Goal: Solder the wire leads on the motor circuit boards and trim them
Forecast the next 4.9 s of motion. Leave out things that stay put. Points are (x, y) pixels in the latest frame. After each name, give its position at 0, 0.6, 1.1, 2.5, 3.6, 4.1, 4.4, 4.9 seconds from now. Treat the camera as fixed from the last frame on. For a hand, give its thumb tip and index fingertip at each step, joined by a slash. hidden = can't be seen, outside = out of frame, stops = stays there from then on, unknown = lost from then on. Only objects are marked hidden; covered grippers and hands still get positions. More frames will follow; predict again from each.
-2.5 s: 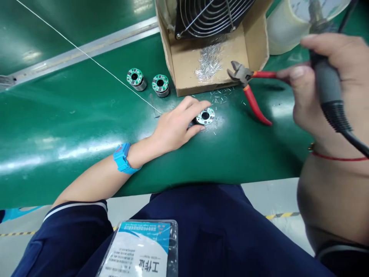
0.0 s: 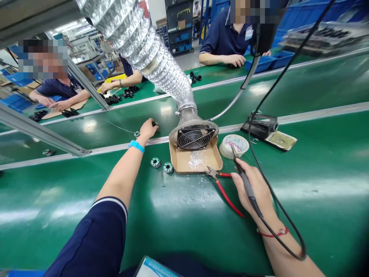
soldering iron: (245, 181) (243, 197) (219, 201) (202, 203) (239, 217) (235, 212) (241, 197) (249, 181)
motor with green circuit board: (155, 124) (150, 180) (192, 208) hidden (191, 193) stops
thin silver solder wire: (121, 128) (117, 159) (127, 157) (127, 155) (145, 159) (147, 159) (146, 158) (141, 156)
left hand: (159, 125)/(155, 122) (155, 183)/(157, 173) (201, 225)/(199, 202) (184, 204)/(190, 179) (188, 193)/(193, 193) (194, 197)/(199, 186) (194, 198)/(199, 184) (197, 199)/(199, 187)
right hand: (232, 173)/(235, 159) (225, 191)/(227, 175) (199, 204)/(197, 180) (191, 201)/(186, 189) (224, 209)/(223, 201) (222, 205)/(223, 198) unknown

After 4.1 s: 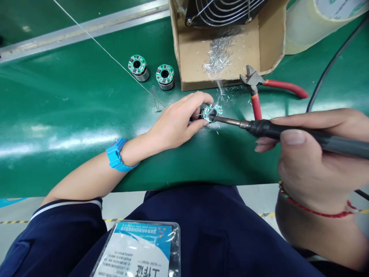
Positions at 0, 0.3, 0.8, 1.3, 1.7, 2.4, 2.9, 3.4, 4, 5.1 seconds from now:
soldering iron: (300, 136) (299, 113) (297, 91) (291, 107) (310, 87) (312, 89) (317, 84) (323, 107) (283, 126) (261, 127)
red-handled wire cutters: (258, 87) (258, 87) (257, 91) (244, 124) (264, 88) (253, 85) stops
motor with green circuit board: (210, 113) (212, 113) (213, 113) (212, 117) (214, 110) outside outside stops
motor with green circuit board: hidden hidden hidden hidden outside outside outside (133, 116) (223, 141) (219, 141)
thin silver solder wire: (107, 52) (105, 50) (85, 36) (85, 43) (69, 27) (6, 8) outside (29, 67) (53, 30) (65, 44)
left hand: (201, 122)/(213, 107) (201, 124)/(214, 103) (206, 125)/(213, 107) (209, 130)/(212, 110) (208, 124)/(212, 102) outside (115, 12)/(107, 3) (144, 124)/(144, 110) (224, 159)/(226, 132) (222, 159)/(221, 130)

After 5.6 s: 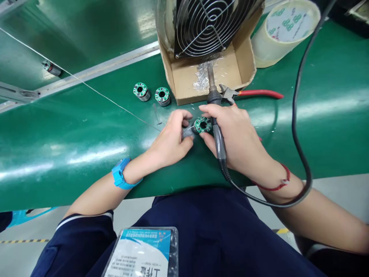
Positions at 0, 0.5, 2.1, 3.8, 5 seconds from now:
soldering iron: (217, 123) (269, 142) hidden (268, 91) hidden
motor with green circuit board: (202, 125) (199, 126) (197, 128) (129, 39) (75, 43)
motor with green circuit board: (141, 92) (141, 92) (141, 92) (141, 92) (147, 100)
thin silver solder wire: (81, 82) (129, 72) (113, 86) (45, 29) (53, 63)
left hand: (186, 137)/(192, 121) (179, 128)/(190, 119) (197, 136)/(205, 121) (142, 56)/(134, 45) (155, 109)/(149, 100)
right hand: (203, 132)/(197, 111) (247, 141)/(248, 125) unknown

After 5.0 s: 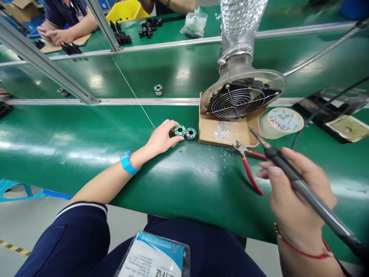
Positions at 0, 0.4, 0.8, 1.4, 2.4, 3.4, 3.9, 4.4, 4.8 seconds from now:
soldering iron: hidden (261, 172) (258, 175) (249, 177) (251, 170) (269, 192) (283, 180) (295, 168) (280, 170)
red-handled wire cutters: (246, 154) (246, 154) (246, 154) (246, 154) (246, 154) (246, 154) (246, 154) (246, 154) (254, 172)
motor with green circuit board: (179, 131) (211, 167) (220, 179) (220, 180) (217, 163) stops
thin silver solder wire: (134, 94) (145, 96) (155, 107) (154, 111) (157, 107) (163, 117) (167, 120) (165, 116) (162, 118)
left hand: (182, 139)/(180, 131) (216, 181)/(217, 164) (227, 198)/(223, 174) (227, 196)/(221, 176) (207, 160)/(205, 163) (203, 158)/(206, 161) (210, 165)/(218, 156) (210, 169)/(222, 158) (213, 171)/(216, 159)

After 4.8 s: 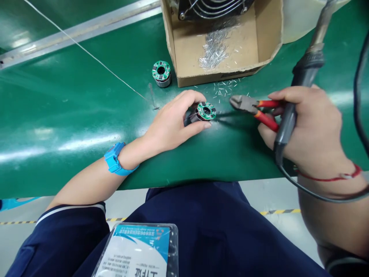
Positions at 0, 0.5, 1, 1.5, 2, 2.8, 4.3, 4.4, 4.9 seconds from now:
soldering iron: (297, 92) (270, 101) (294, 66) (312, 75) (300, 84) (272, 105) (269, 101) (272, 100) (269, 101)
red-handled wire cutters: (257, 109) (235, 113) (248, 77) (253, 77) stops
motor with green circuit board: (205, 112) (200, 108) outside outside stops
motor with green circuit board: (161, 74) (161, 74) (161, 74) (161, 74) (165, 93) (213, 133) (204, 123) (207, 124) (207, 128)
thin silver solder wire: (92, 56) (81, 50) outside outside outside (18, 19) (28, 26) (32, 31) (41, 34)
left hand: (202, 125)/(204, 106) (201, 120)/(200, 101) outside (120, 21)/(112, 2) (171, 107)/(171, 88) (219, 156)/(219, 121) (209, 141)/(212, 117) (210, 142)/(213, 118) (210, 145)/(216, 121)
right hand: (258, 122)/(261, 96) (246, 120)/(249, 100) (241, 94)/(264, 63) (287, 76)/(313, 32) unknown

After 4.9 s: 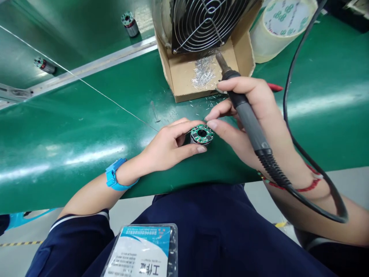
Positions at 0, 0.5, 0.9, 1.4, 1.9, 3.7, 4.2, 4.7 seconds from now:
soldering iron: (245, 113) (238, 119) (237, 115) (209, 117) (221, 115) (272, 125) hidden hidden
motor with green circuit board: (201, 135) (201, 138) (199, 134) (198, 120) (198, 115) (201, 118) stops
motor with green circuit board: hidden hidden (145, 11) (92, 39) hidden (142, 92) stops
motor with green circuit board: hidden hidden hidden (139, 13) (124, 17) (152, 81) stops
thin silver solder wire: (81, 79) (86, 84) (75, 77) (28, 17) (57, 20) (115, 76) (117, 86) (115, 82)
left hand: (206, 150)/(210, 129) (210, 153)/(210, 131) (205, 147)/(202, 131) (107, 57)/(96, 40) (131, 33)/(116, 12) (186, 124)/(197, 114) (196, 126)/(203, 110) (198, 128)/(205, 109)
right hand: (209, 124)/(217, 89) (206, 125)/(204, 101) (201, 131)/(207, 94) (199, 126)/(194, 108) (203, 120)/(203, 97) (248, 120)/(245, 114) unknown

